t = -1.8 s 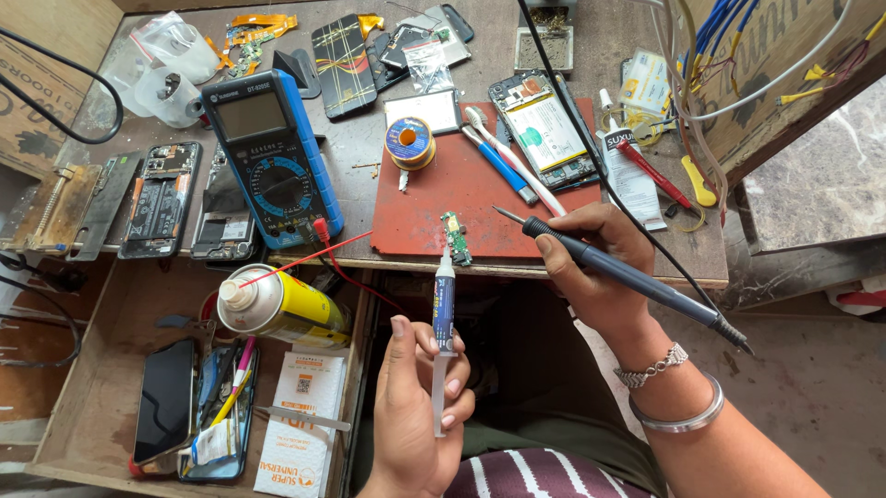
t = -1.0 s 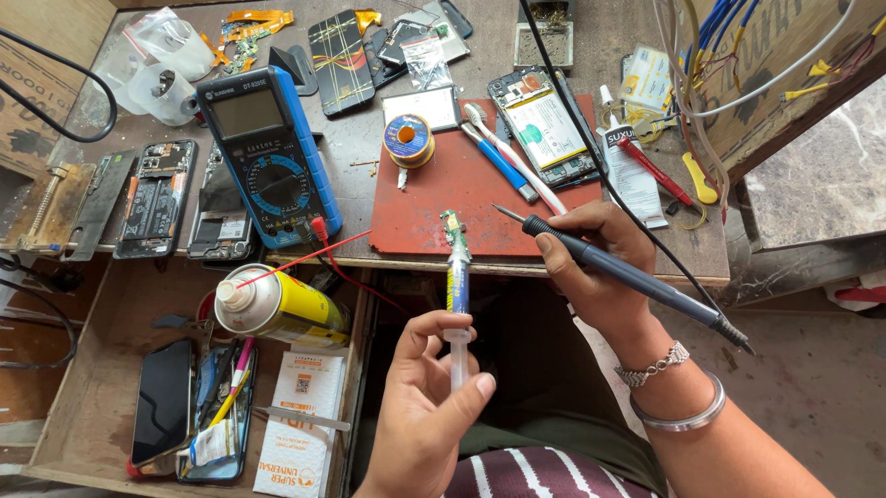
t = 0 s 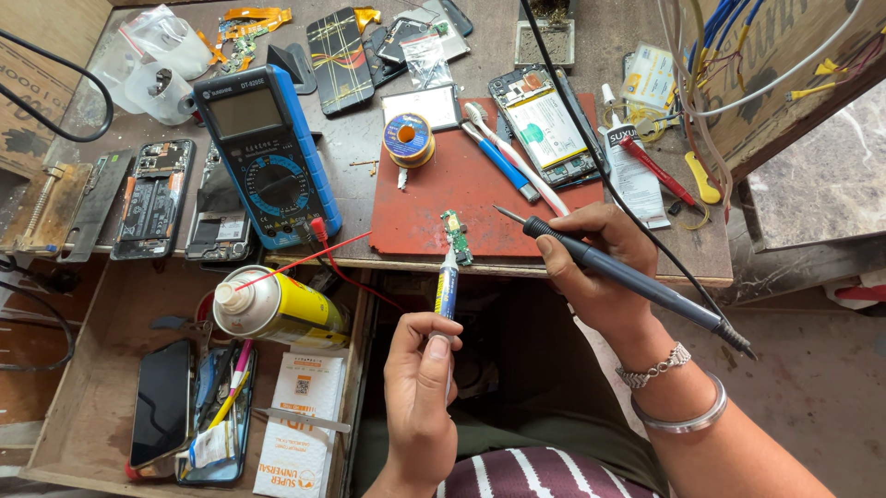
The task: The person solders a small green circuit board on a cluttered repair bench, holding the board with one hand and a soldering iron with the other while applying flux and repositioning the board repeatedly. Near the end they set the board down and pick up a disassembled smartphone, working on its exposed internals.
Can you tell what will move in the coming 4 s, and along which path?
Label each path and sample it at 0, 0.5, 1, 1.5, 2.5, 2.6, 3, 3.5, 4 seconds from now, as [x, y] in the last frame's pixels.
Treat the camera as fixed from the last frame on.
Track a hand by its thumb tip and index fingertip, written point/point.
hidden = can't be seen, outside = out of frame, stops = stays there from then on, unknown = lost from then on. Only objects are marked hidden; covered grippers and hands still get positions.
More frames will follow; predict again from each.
flux paste syringe: [444, 304] [443, 304] [442, 304] [439, 304] [440, 308] [440, 308] [441, 307] [403, 217] [423, 191]
left hand: [439, 341]/[455, 331] [446, 342]/[457, 336] [450, 342]/[458, 336] [446, 340]/[456, 337] [448, 349]/[455, 342] [450, 349]/[455, 342] [457, 359]/[459, 339] [396, 259]/[412, 236] [396, 226]/[410, 219]

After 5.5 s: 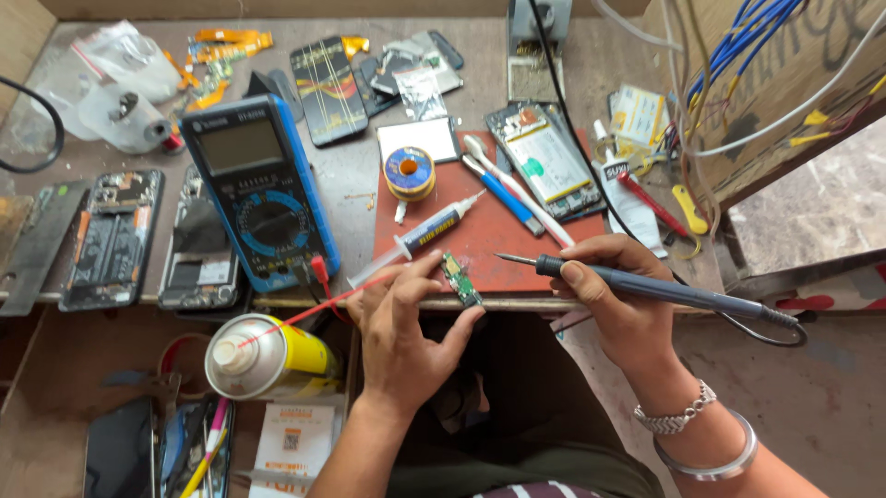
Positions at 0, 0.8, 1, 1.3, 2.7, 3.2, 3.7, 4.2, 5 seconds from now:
blue-grey soldering iron: [647, 286] [562, 58] [584, 104] [569, 187] [597, 221] [585, 333] [573, 342] [570, 346] [566, 346]
left hand: [477, 312]/[437, 279] [465, 314]/[426, 295] [464, 314]/[423, 294] stops
right hand: [570, 266]/[570, 254] [534, 59]/[539, 41] [518, 114]/[517, 103] [487, 191]/[487, 183] [514, 208]/[508, 193] [503, 307]/[508, 290] [493, 312]/[500, 293] stops

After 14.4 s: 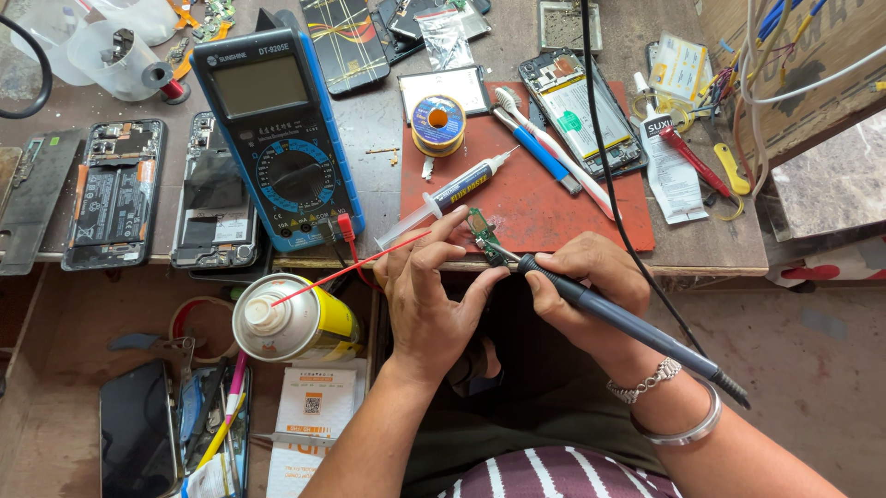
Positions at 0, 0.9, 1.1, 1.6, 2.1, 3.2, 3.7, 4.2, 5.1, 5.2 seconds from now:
blue-grey soldering iron: [615, 315] [611, 315] [611, 314] [611, 314] [610, 313] [614, 311] [613, 312] [636, 297] [662, 279] [651, 281]
left hand: [502, 270]/[454, 253] [503, 269]/[456, 252] [502, 269]/[456, 252] [502, 269]/[455, 252] [502, 269]/[455, 252] [502, 270]/[456, 252] [502, 269]/[455, 252] [481, 271]/[455, 244] [477, 254]/[458, 243] [477, 253]/[459, 242]
right hand: [531, 273]/[545, 260] [526, 271]/[543, 258] [528, 270]/[542, 257] [527, 270]/[541, 257] [528, 270]/[541, 255] [528, 269]/[541, 255] [529, 268]/[542, 254] [554, 262]/[564, 249] [585, 239]/[603, 224] [576, 238]/[595, 222]

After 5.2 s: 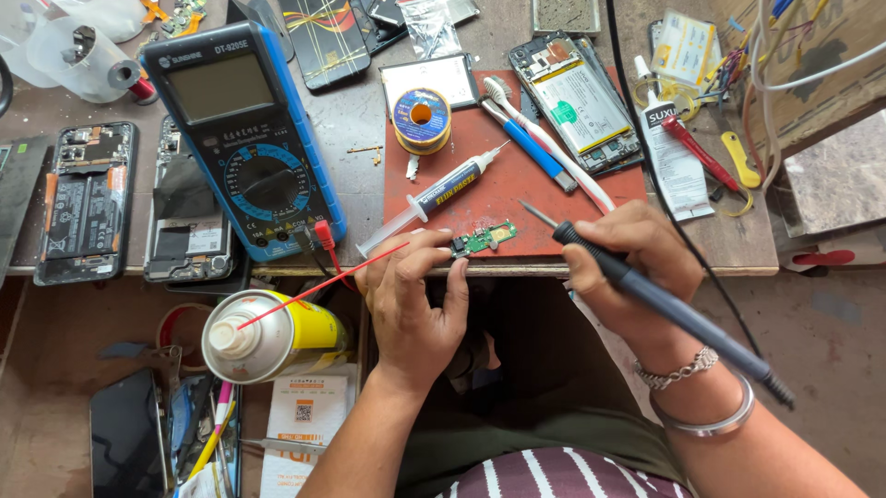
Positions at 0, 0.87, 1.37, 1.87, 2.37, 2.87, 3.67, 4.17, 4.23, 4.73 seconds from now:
blue-grey soldering iron: [648, 292] [632, 278] [628, 281] [627, 283] [625, 284] [626, 285] stops
right hand: [568, 244]/[588, 228] [546, 263]/[544, 231] [539, 265]/[537, 233] stops

